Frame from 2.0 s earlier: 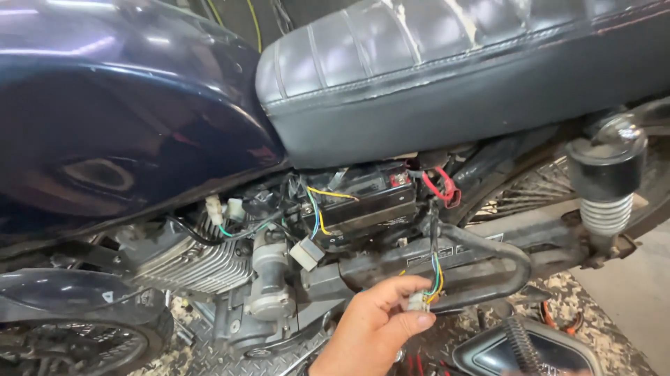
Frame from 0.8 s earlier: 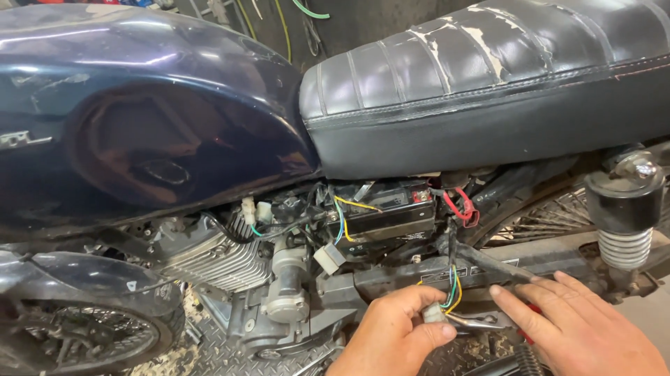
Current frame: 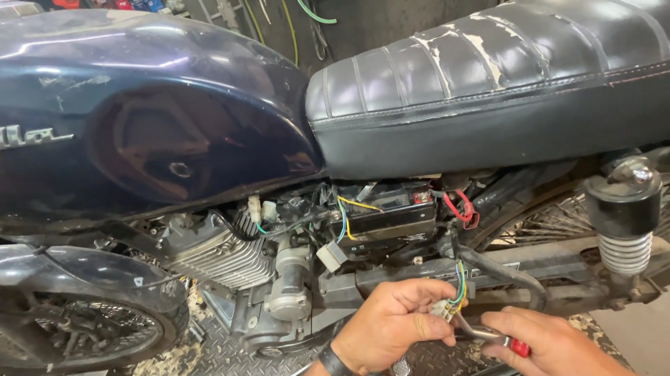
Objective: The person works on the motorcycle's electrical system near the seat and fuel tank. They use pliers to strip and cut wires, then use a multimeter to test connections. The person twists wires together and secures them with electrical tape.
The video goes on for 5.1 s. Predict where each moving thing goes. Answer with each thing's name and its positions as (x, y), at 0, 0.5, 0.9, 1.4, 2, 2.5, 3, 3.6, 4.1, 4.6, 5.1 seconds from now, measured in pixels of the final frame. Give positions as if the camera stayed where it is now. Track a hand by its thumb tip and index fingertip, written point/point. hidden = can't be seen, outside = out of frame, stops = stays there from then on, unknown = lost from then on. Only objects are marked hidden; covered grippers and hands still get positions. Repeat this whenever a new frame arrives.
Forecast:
red-handled bent-nose pliers: (502, 339) (506, 327) (510, 309) (510, 333) (494, 346) (517, 328) (520, 318) (515, 320) (530, 328) (498, 355) (573, 344)
white connector plug with green wires: (443, 310) (441, 298) (441, 302) (443, 306) (447, 304) (445, 301) (445, 306) (443, 307) (424, 301) (434, 317) hidden
long yellow wire: (466, 289) (459, 277) (456, 281) (457, 293) (459, 283) (459, 280) (459, 286) (468, 268) (484, 272) (459, 300) (489, 274)
left hand: (451, 331)/(459, 298) (454, 320)/(456, 283) (460, 321)/(459, 291) (450, 324)/(459, 293) (448, 324)/(461, 291) (455, 325)/(459, 286) (462, 326)/(463, 295) (449, 327)/(453, 293) (432, 322)/(438, 290) (430, 330)/(418, 267) (493, 280)/(497, 272)
right hand: (490, 354)/(483, 324) (513, 334)/(489, 289) (534, 317)/(506, 273) (490, 345)/(497, 338) outside/(456, 343) (501, 337)/(481, 305) (556, 333)/(525, 303) (480, 329)/(510, 329) (499, 339)/(510, 333) (486, 372)/(474, 354) (546, 336)/(544, 293)

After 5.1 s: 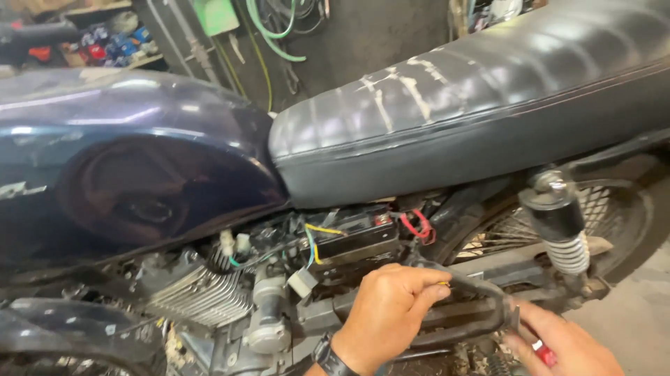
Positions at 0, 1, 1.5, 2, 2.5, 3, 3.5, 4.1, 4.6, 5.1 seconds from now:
red-handled bent-nose pliers: (532, 343) (469, 292) (469, 289) (477, 286) (472, 287) (470, 292) (530, 317) (503, 299) (481, 310) (511, 318)
long yellow wire: (443, 283) hidden hidden hidden (440, 289) (444, 289) (431, 284) (440, 301) (430, 303) (424, 296)
left hand: (446, 288)/(450, 281) (457, 293)/(455, 302) (448, 287)/(437, 302) (468, 305)/(439, 310) (463, 297)/(425, 310) (470, 303)/(426, 306) (453, 300)/(412, 309) (426, 309)/(414, 315) (423, 307)/(406, 318) (395, 285)/(407, 276)
right hand: (507, 338)/(503, 297) (466, 303)/(465, 279) (461, 302)/(461, 269) (470, 301)/(464, 282) (458, 301)/(452, 292) (451, 307)/(456, 310) (499, 321)/(499, 304) (462, 300)/(476, 299) (449, 304)/(457, 304) (469, 335)/(474, 301)

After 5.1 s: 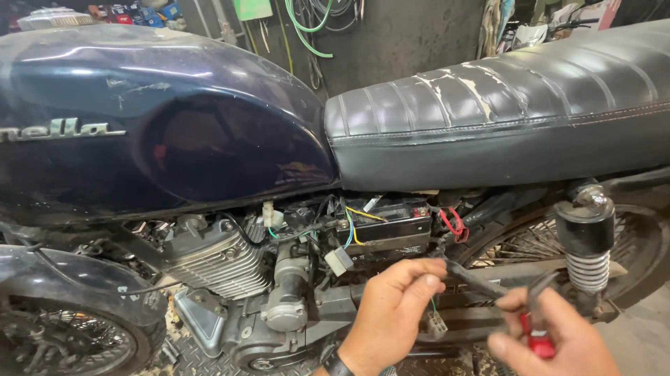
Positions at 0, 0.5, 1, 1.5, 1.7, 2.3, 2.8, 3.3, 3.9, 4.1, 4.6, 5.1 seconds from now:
red-handled bent-nose pliers: (536, 329) (476, 332) (497, 333) (501, 329) (556, 327) (483, 265) (400, 232) (415, 248) (435, 280) (431, 278) (391, 255) (384, 245)
white connector plug with green wires: (435, 327) (431, 331) (460, 336) (432, 328) (432, 328) (432, 328) (432, 328) (432, 328) hidden hidden hidden hidden
long yellow wire: (454, 296) (443, 293) (444, 308) (456, 305) (457, 304) (457, 304) hidden hidden hidden hidden hidden hidden
short yellow wire: (356, 238) (356, 238) (356, 238) (356, 238) (356, 238) (366, 236) (375, 235) (376, 222) (370, 215) (365, 217) (369, 223) (366, 225)
left hand: (434, 280)/(445, 273) (434, 292)/(430, 282) (402, 308)/(402, 293) (341, 310)/(335, 296) (341, 275)/(340, 254) (383, 232)/(377, 237) (372, 244)/(361, 221) (354, 223)/(353, 219) (354, 217)/(360, 218) (347, 217)/(353, 220) (350, 224)/(351, 235) (354, 229)/(347, 240)
right hand: (491, 341)/(498, 309) (444, 339)/(442, 304) (468, 334)/(458, 324) (471, 331)/(467, 311) (507, 328)/(512, 308) (447, 269)/(449, 259) (385, 238)/(390, 248) (390, 224)/(389, 232) (405, 305)/(414, 243) (411, 300)/(407, 255) (373, 267)/(372, 243) (375, 270)/(382, 238)

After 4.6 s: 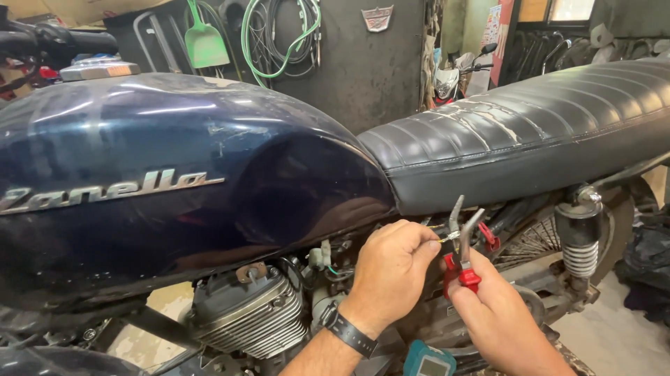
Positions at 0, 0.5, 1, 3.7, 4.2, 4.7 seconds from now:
red-handled bent-nose pliers: (465, 267) (452, 260) (447, 262) hidden hidden hidden
short yellow wire: (442, 240) (439, 242) (436, 245) (386, 259) (468, 231) (437, 232)
left hand: (434, 242)/(434, 253) (433, 247)/(428, 259) (429, 247)/(426, 261) (392, 262)/(385, 248) (463, 237)/(464, 237) (430, 236)/(433, 238)
right hand: (454, 281)/(437, 261) (454, 284)/(443, 254) (424, 270)/(438, 287) (584, 375)/outside unknown

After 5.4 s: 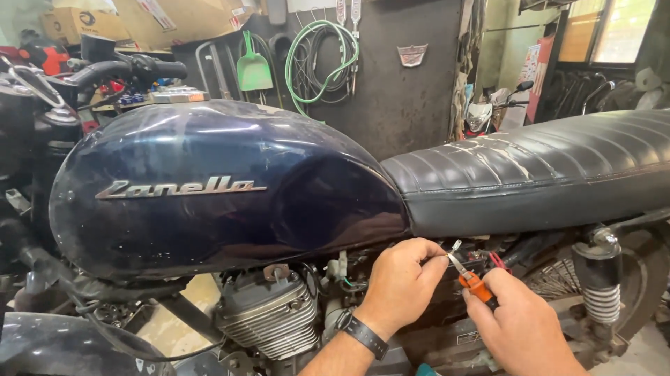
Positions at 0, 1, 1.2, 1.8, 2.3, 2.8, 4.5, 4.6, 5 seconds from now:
orange-handled wire cutters: (471, 281) (473, 294) (468, 283) (466, 269) (455, 268) (459, 272) hidden hidden hidden
white connector plug with green wires: (498, 358) (498, 358) (498, 358) (498, 358) (498, 358) (498, 358) (498, 358) (498, 358) (492, 323)
grey connector socket with blue and green wires: hidden hidden hidden hidden hidden hidden (436, 302) (434, 304) (444, 291)
long yellow wire: hidden hidden hidden hidden hidden hidden (514, 338) (514, 338) (528, 292)
short yellow wire: (447, 255) (452, 266) (450, 263) (442, 258) hidden hidden (428, 274) (427, 275) hidden
left hand: (440, 258)/(445, 266) (446, 267)/(450, 271) (444, 265)/(445, 272) (436, 261)/(441, 260) (434, 261)/(431, 266) (429, 267)/(425, 275) (436, 303)/(420, 283) (437, 305)/(427, 284) (444, 297)/(433, 282)
right hand: (471, 299)/(494, 309) (449, 300)/(464, 311) (451, 297)/(454, 306) (467, 288)/(481, 245) (461, 287)/(466, 248) (448, 280)/(469, 289) unknown

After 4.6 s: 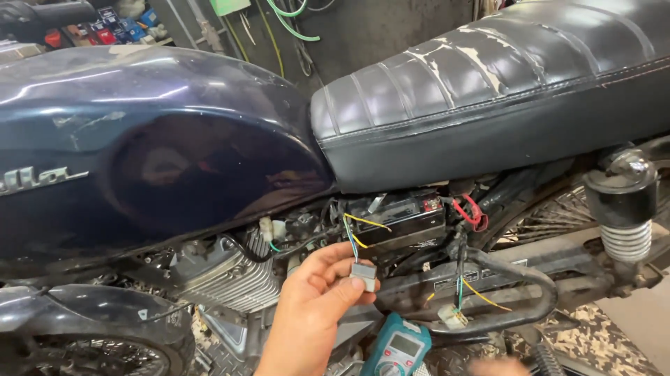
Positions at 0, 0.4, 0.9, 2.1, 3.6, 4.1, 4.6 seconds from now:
white connector plug with green wires: (452, 316) (441, 291) (407, 251) (415, 253) (411, 260) (410, 249) (421, 260)
grey connector socket with blue and green wires: (363, 276) (367, 265) (383, 249) (385, 249) (389, 248) (388, 247) (386, 254)
long yellow wire: (483, 297) (482, 258) (469, 250) (479, 243) (469, 257) (472, 245) (483, 245)
left hand: (362, 279)/(362, 250) (365, 273)/(357, 253) (381, 257)/(367, 246) (371, 245)/(374, 245) (374, 246)/(376, 237) (380, 250)/(369, 245) (372, 254)/(371, 236)
right hand: (477, 364)/(478, 345) (448, 292)/(434, 275) (419, 255)/(410, 237) (431, 253)/(415, 237) (428, 264)/(413, 244) (420, 254)/(413, 241) (434, 255)/(421, 236)

